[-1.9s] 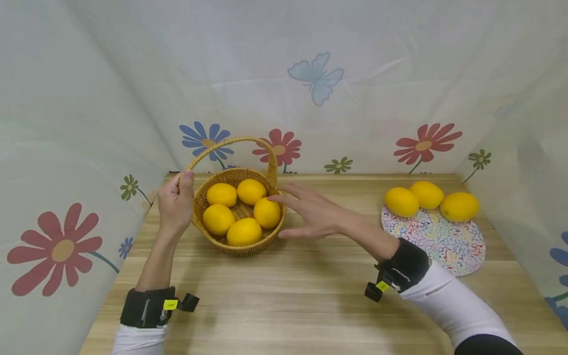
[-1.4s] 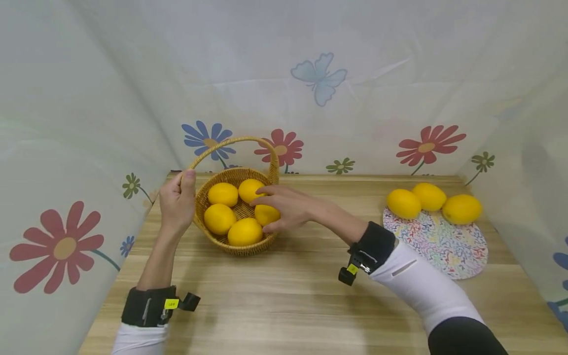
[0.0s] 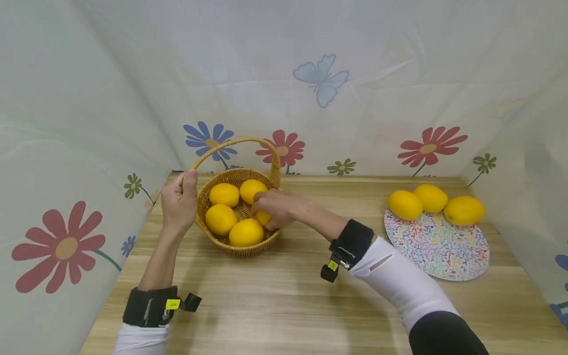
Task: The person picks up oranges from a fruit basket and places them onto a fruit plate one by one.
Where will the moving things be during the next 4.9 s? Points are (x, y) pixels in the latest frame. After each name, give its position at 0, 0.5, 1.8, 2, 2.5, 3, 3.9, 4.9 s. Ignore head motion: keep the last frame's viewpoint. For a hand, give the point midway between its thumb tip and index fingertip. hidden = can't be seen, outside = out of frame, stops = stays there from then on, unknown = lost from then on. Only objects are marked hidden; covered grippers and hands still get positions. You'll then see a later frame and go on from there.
yellow lemon-like citrus fruit: (266, 214) (265, 209) (310, 210) (325, 213) (367, 217) (431, 222) (477, 240) (476, 238)
right hand: (265, 220) (262, 212) (306, 215) (321, 217) (361, 219) (422, 220) (469, 233) (469, 229)

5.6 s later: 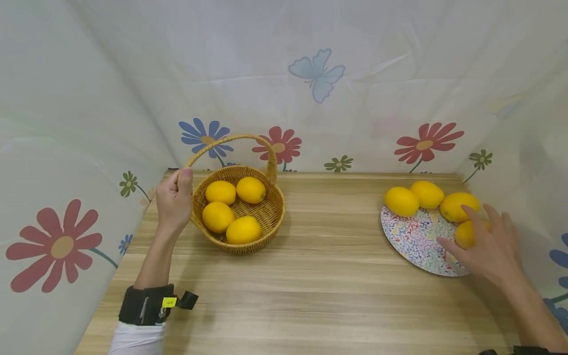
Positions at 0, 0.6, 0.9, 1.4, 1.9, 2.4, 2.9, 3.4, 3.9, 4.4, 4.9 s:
yellow lemon-like citrus fruit: (243, 231) (243, 231) (243, 231) (243, 231) (243, 231) (243, 231) (241, 231) (241, 231) (243, 230) (243, 224) (246, 212)
right hand: (453, 221) (410, 214) (362, 216) (297, 219) (253, 221) (238, 221) (238, 226) (238, 228) (240, 228) (241, 219) (244, 209)

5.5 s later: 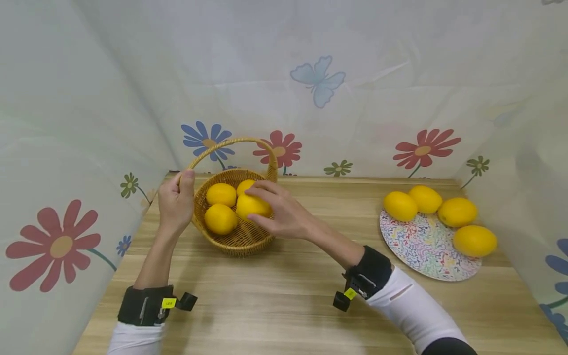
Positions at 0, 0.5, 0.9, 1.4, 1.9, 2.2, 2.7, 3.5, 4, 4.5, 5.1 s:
yellow lemon-like citrus fruit: (254, 206) (287, 205) (337, 204) (392, 211) (438, 215) (451, 213) (441, 222) (433, 224) (434, 225) (431, 224) (428, 248)
right hand: (254, 205) (286, 204) (334, 204) (389, 208) (431, 209) (444, 207) (433, 217) (426, 221) (426, 221) (424, 218) (415, 210)

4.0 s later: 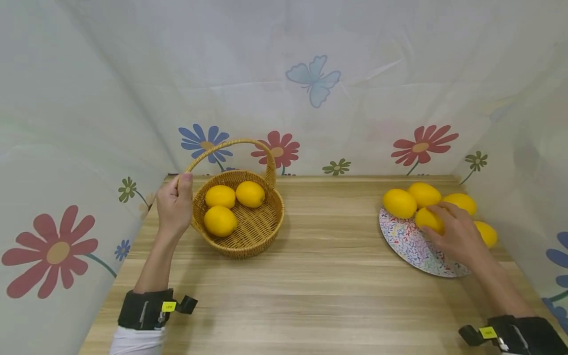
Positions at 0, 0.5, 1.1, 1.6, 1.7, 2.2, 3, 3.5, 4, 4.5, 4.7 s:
yellow lemon-like citrus fruit: (431, 221) (430, 220) (438, 254) stops
right hand: (426, 217) (424, 215) (415, 207) (393, 209) (382, 209) (317, 215) (242, 218) (219, 218) (216, 222) (220, 224) (222, 223)

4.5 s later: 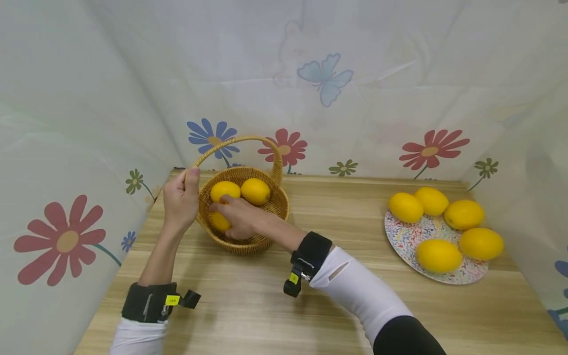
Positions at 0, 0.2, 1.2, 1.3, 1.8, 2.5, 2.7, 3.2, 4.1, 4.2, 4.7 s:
yellow lemon-like citrus fruit: (223, 219) (226, 219) (255, 206) (260, 206) (293, 208) (356, 214) (373, 215) (399, 219) (402, 228) stops
right hand: (224, 219) (226, 219) (257, 210) (262, 211) (293, 211) (354, 217) (370, 218) (392, 221) (394, 230) stops

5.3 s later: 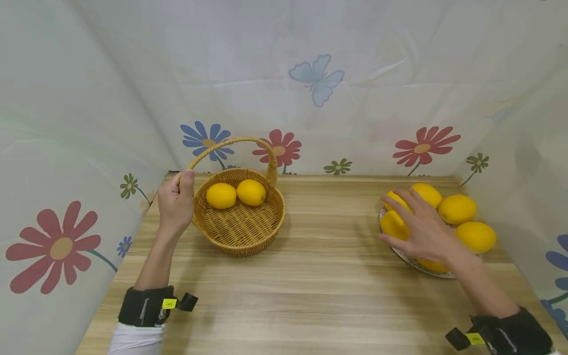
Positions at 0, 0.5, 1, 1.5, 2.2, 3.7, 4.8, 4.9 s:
yellow lemon-like citrus fruit: (251, 192) (251, 192) (251, 192) (251, 192) (249, 193) (248, 198) (257, 197) (264, 198)
right hand: (382, 217) (342, 218) (282, 220) (252, 214) (242, 197) (246, 200) (257, 202) (262, 203)

